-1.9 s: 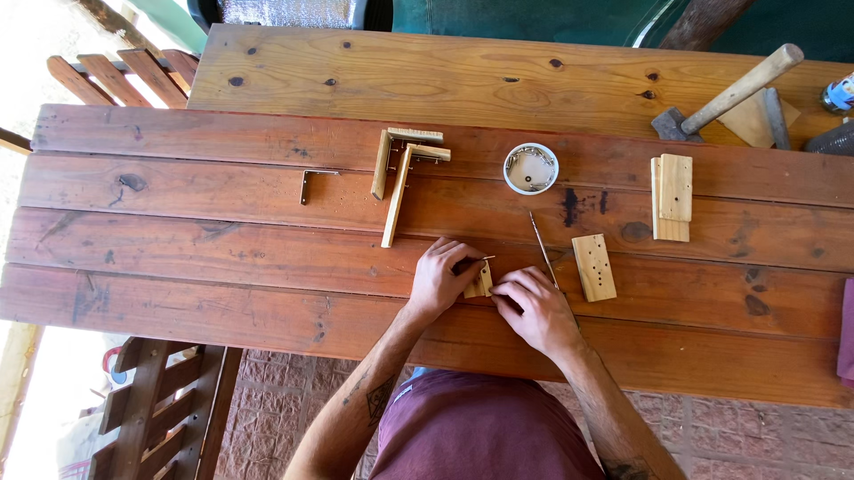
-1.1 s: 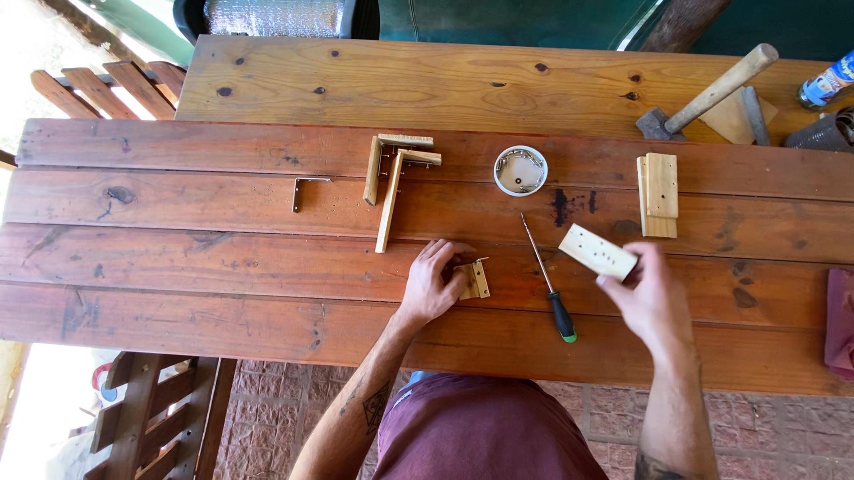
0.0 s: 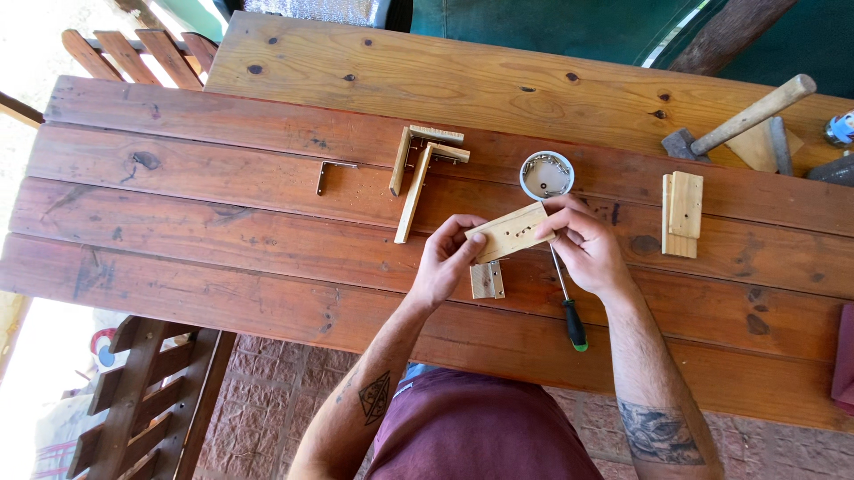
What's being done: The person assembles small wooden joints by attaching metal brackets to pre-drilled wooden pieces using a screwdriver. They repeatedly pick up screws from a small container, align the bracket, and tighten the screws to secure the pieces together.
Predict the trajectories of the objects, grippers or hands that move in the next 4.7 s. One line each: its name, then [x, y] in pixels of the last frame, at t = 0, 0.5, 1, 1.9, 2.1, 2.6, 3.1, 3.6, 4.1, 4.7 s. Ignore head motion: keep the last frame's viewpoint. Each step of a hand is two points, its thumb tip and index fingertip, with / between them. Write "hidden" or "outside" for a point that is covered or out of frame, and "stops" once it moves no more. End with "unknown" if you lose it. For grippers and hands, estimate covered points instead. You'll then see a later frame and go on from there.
rectangular wooden piece with many drilled holes: [510, 232] [502, 221] [507, 221] [502, 238] [497, 234] [507, 231] [468, 247] [468, 303] [468, 356] [455, 283]
small square wooden block: [487, 280] [487, 280] [487, 280] [487, 280] [487, 280] [487, 280] [487, 280] [487, 280] [496, 308] [497, 297]
metal L-bracket: [495, 276] [495, 276] [495, 276] [495, 276] [495, 276] [495, 276] [496, 275] [519, 275] [504, 297] [490, 289]
left hand: [482, 238]/[487, 225] [474, 221]/[480, 211] [482, 237]/[484, 232] [486, 248]/[505, 214] [498, 238]/[485, 195] [506, 240]/[500, 224] [465, 251]/[465, 241] [469, 284]/[473, 263] [487, 332]/[467, 338] [448, 276]/[451, 265]
right hand: [540, 228]/[535, 236] [534, 240]/[526, 202] [540, 224]/[544, 205] [521, 242]/[530, 203] [509, 258]/[506, 229] [517, 247]/[512, 232] [505, 264]/[498, 248] [528, 262]/[527, 258] [522, 282]/[523, 278] [492, 277]/[491, 272]

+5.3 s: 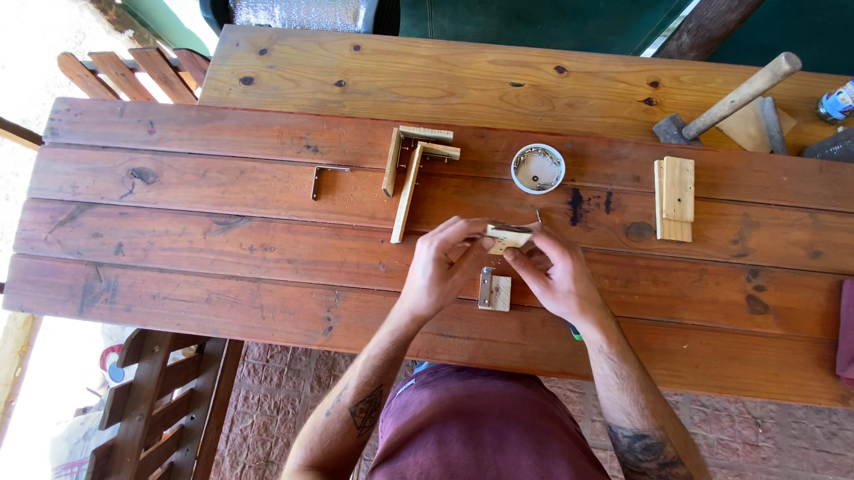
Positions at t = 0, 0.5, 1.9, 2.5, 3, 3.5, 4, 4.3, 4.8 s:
rectangular wooden piece with many drilled holes: [507, 239] [504, 260] [489, 219] stops
small square wooden block: [495, 293] [495, 293] [490, 276] [488, 269] stops
metal L-bracket: [486, 285] [486, 285] [481, 267] [479, 259] stops
left hand: [490, 240]/[493, 230] [475, 293]/[471, 280] [480, 297]/[478, 263] [477, 281]/[478, 254] stops
right hand: [501, 252]/[505, 242] [511, 269]/[518, 255] [500, 283]/[493, 256] [495, 276]/[492, 251] stops

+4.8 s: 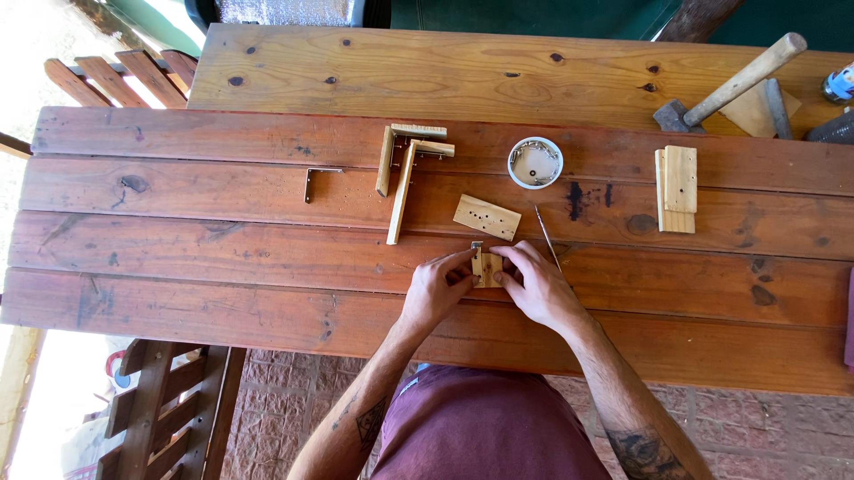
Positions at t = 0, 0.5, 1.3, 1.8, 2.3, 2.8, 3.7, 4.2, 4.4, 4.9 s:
right hand: [494, 275]/[492, 251] [493, 277]/[492, 252] [495, 278]/[491, 254] [551, 170]/[552, 163] [534, 157]/[538, 145] [535, 155]/[530, 152] [492, 266]/[488, 262] [483, 262]/[477, 261] [481, 274]/[479, 267] [481, 282]/[477, 266]

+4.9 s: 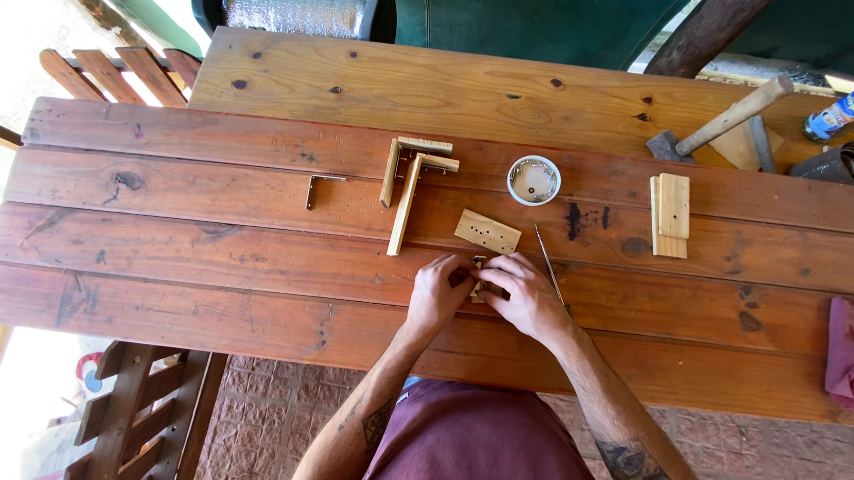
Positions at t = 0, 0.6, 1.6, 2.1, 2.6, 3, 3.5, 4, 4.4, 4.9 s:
screwdriver with black and green handle: [558, 289] [567, 291] [503, 272] hidden hidden hidden hidden [427, 278] [427, 272] [410, 287]
right hand: [480, 294]/[478, 278] [562, 330]/[571, 294] [541, 267]/[547, 227] [493, 287]/[478, 259] [500, 270]/[494, 240] [487, 294]/[463, 275] [492, 282]/[488, 262] [505, 276]/[487, 252] [501, 275]/[507, 259] [497, 272]/[510, 258]

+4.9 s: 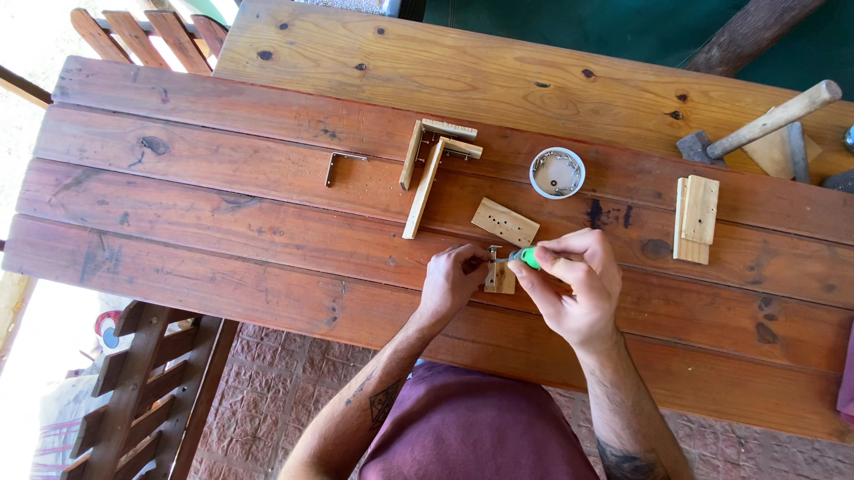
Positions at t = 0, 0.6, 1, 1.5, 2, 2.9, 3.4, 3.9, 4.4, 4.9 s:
screwdriver with black and green handle: [515, 259] [512, 263] [499, 269] [498, 269] [491, 274] [476, 284] [486, 273] [485, 280] [499, 276] [513, 273]
left hand: [484, 264]/[487, 256] [487, 270]/[488, 255] [488, 269]/[488, 258] [486, 270]/[488, 256] [487, 270]/[487, 260] [486, 272]/[489, 258] [488, 272]/[484, 250] [490, 270]/[485, 260] [489, 272]/[484, 258] [493, 281]/[488, 264]
right hand: [520, 262]/[535, 249] [507, 270]/[521, 255] [497, 282]/[495, 264] [497, 278]/[496, 262] [498, 284]/[490, 276] [480, 297]/[472, 289] [486, 282]/[481, 266] [479, 291]/[479, 280] [495, 284]/[512, 278] [516, 277]/[538, 267]

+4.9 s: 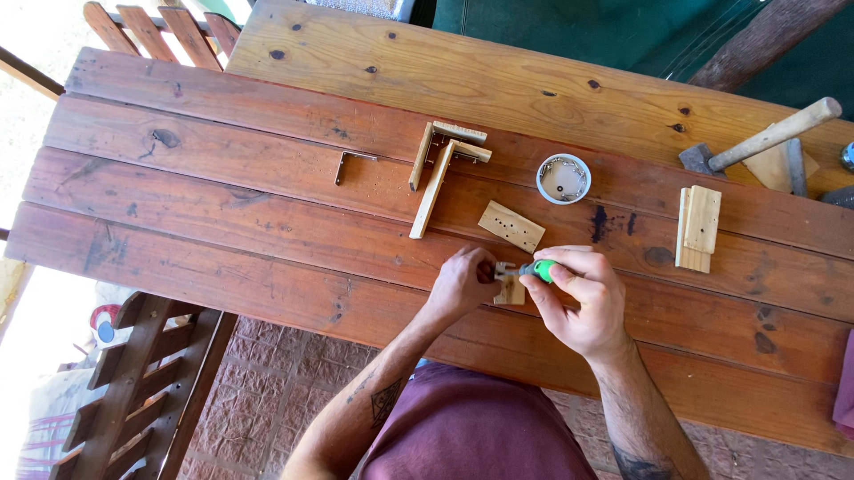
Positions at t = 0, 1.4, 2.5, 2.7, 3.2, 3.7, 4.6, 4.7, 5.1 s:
small square wooden block: [510, 289] [510, 256] stops
metal L-bracket: [503, 275] [500, 244] stops
screwdriver with black and green handle: [527, 271] [610, 279] [614, 273] stops
small metal screw: hidden hidden hidden hidden hidden [521, 227] [505, 254] stops
left hand: [499, 283]/[494, 267] [495, 257]/[493, 252] [496, 258]/[500, 251] [497, 258]/[500, 251] [496, 256]/[498, 249] [497, 255]/[500, 246] [499, 260]/[500, 252] stops
right hand: [529, 276]/[552, 266] [637, 317]/[637, 306] [570, 190]/[571, 193] [571, 192]/[572, 194] [575, 192]/[571, 191] [532, 234]/[525, 226] [507, 260]/[505, 260] [507, 260]/[506, 260] [507, 259]/[513, 257]

